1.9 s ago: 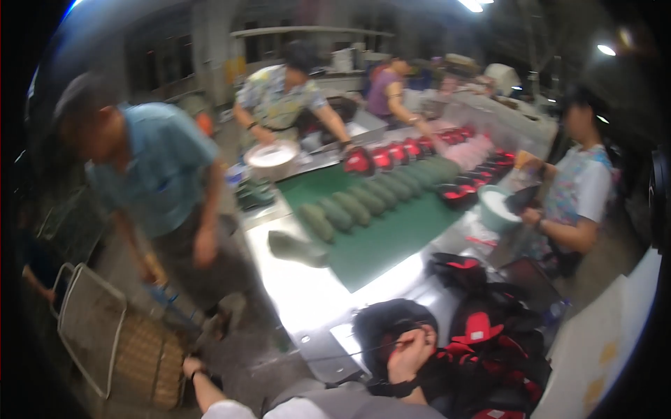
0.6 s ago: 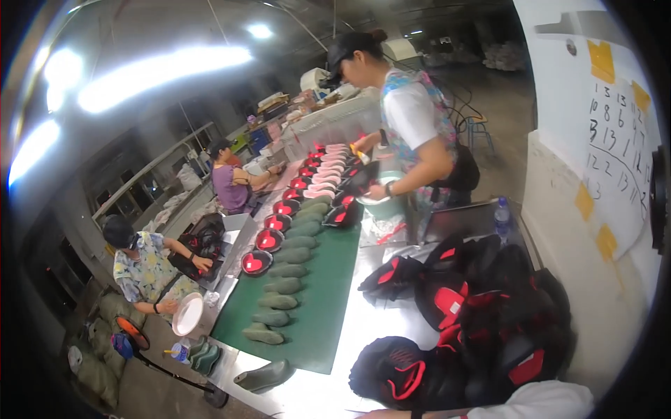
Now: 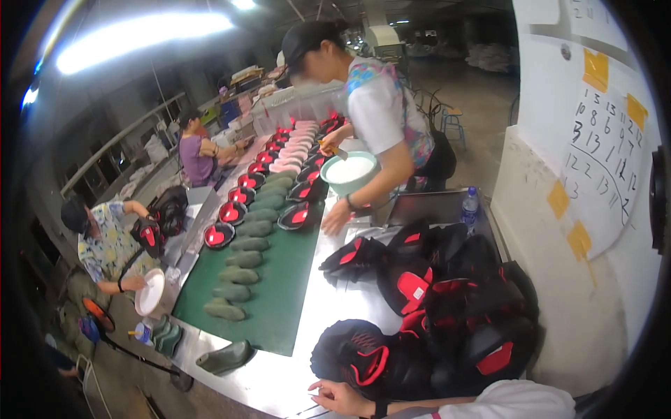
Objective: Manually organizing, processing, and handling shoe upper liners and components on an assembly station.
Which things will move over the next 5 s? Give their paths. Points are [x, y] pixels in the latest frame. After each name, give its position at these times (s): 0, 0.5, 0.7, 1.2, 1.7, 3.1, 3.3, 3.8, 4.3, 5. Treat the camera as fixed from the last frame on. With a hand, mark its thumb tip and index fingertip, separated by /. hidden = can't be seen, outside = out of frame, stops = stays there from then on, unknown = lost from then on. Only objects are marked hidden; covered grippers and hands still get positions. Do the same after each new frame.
black shoelace: hidden [305, 399] [310, 387] [299, 410] [312, 417] outside [286, 417] outside outside [320, 413]
left hand: outside [300, 397]/[305, 393] [310, 389]/[315, 385] [259, 413]/[263, 405] outside unknown
right hand: [317, 401]/[313, 397] [319, 408]/[313, 391] [318, 399]/[314, 392] [325, 398]/[326, 402] [314, 412]/[311, 411] [327, 416]/[328, 413] [332, 413]/[333, 412] [328, 416]/[330, 415] outside/[330, 417] [315, 403]/[309, 400]

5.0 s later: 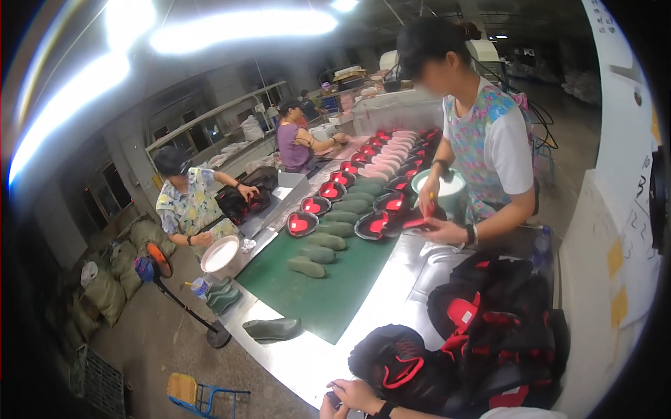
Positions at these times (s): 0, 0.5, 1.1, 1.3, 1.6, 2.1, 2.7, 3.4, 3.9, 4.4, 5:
black shoelace: [333, 398] [334, 375] [319, 403] [309, 416] [323, 418] outside outside outside outside outside outside
left hand: [347, 402]/[341, 391] [332, 376]/[340, 379] [320, 410]/[326, 407] [311, 414]/[319, 413] [317, 417]/[321, 414] outside outside outside outside outside outside
right hand: [334, 387]/[330, 383] [342, 370]/[337, 370] [324, 402]/[321, 398] [316, 409]/[313, 407] [318, 410]/[316, 409] outside outside outside [339, 409]/[338, 413] [363, 412]/outside outside

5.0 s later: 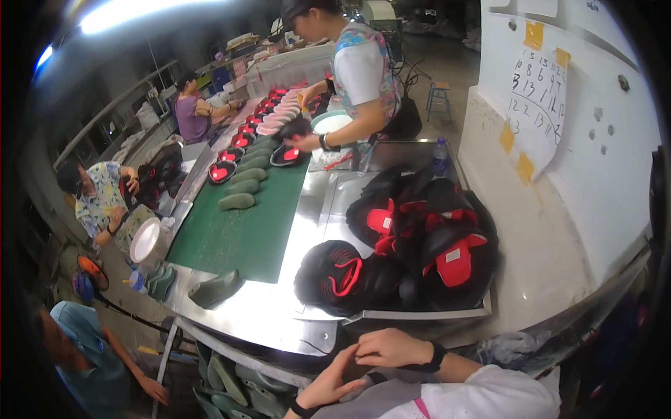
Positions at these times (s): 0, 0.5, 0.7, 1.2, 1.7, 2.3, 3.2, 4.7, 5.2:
black shoelace: [354, 354] [347, 376] hidden hidden hidden [294, 372] [305, 343] [359, 322] [423, 399]
black and red shoe upper: [456, 261] [454, 260] [459, 257] [391, 233] [360, 228] [339, 111] stops
left hand: [365, 383]/[358, 347] [344, 379]/[344, 376] [344, 389]/[343, 384] [340, 389]/[339, 385] [324, 391]/[323, 387] [265, 386]/[278, 393] [282, 395]/[290, 398] [354, 372]/[355, 368] [360, 407]/[364, 409]
right hand: [362, 361]/[363, 356] [449, 276]/[452, 267] [437, 293]/[445, 254] [396, 276]/[389, 250] [380, 281]/[375, 264] [327, 353]/[326, 353] [340, 254]/[338, 257] [339, 314]/[325, 264] outside/[516, 367]

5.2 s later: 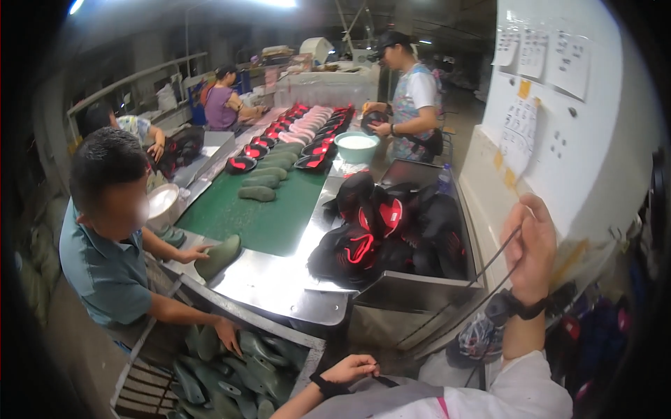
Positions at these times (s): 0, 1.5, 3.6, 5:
black shoelace: [456, 309] [500, 369] [493, 363] [445, 380]
left hand: [374, 368]/[376, 372] [388, 372]/[391, 379] [419, 350]/[419, 350] [444, 382]/[443, 377]
right hand: [533, 221]/[519, 201] [603, 344]/[607, 340] [557, 343]/[557, 341] [449, 376]/[452, 372]

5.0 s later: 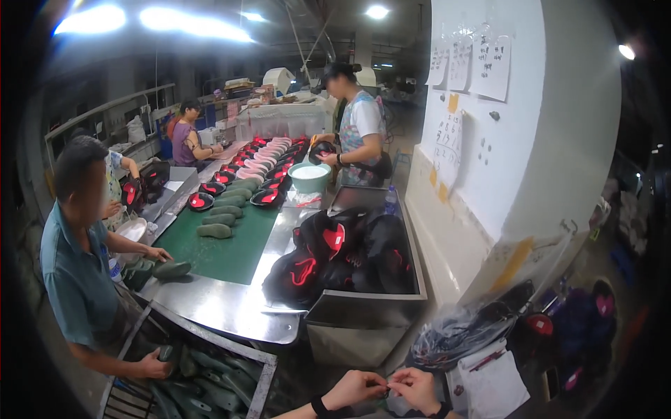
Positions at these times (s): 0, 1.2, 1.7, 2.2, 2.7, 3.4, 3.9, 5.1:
black shoelace: [388, 388] [400, 371] [526, 308] hidden hidden hidden hidden hidden
left hand: [385, 389]/[386, 385] [372, 358]/[375, 355] [382, 387]/[386, 388] [355, 397]/[360, 397] [334, 406]/[338, 406] [338, 407]/[344, 406] [348, 405]/[353, 405] [437, 350]/[443, 339]
right hand: [391, 384]/[394, 380] [431, 381]/[427, 386] [533, 295]/[529, 300] [527, 280]/[527, 281] [533, 263]/[524, 268] [529, 287]/[531, 280] [533, 314]/[532, 307] [475, 349]/[474, 327]

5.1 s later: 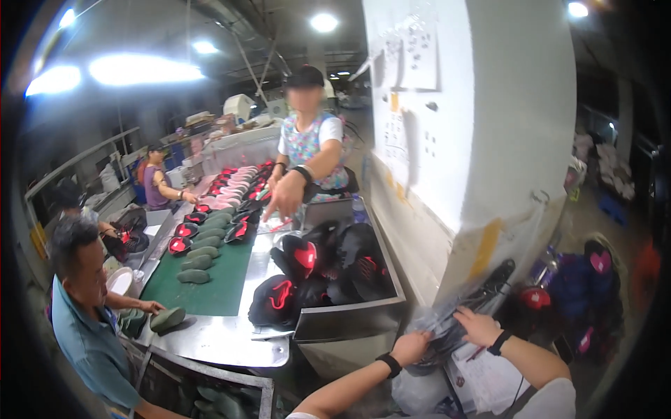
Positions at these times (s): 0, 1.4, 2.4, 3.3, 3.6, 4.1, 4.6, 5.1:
left hand: [425, 346]/[430, 334] [416, 347]/[427, 331] outside unknown
right hand: [464, 338]/[458, 317] [447, 326]/[445, 326] outside unknown

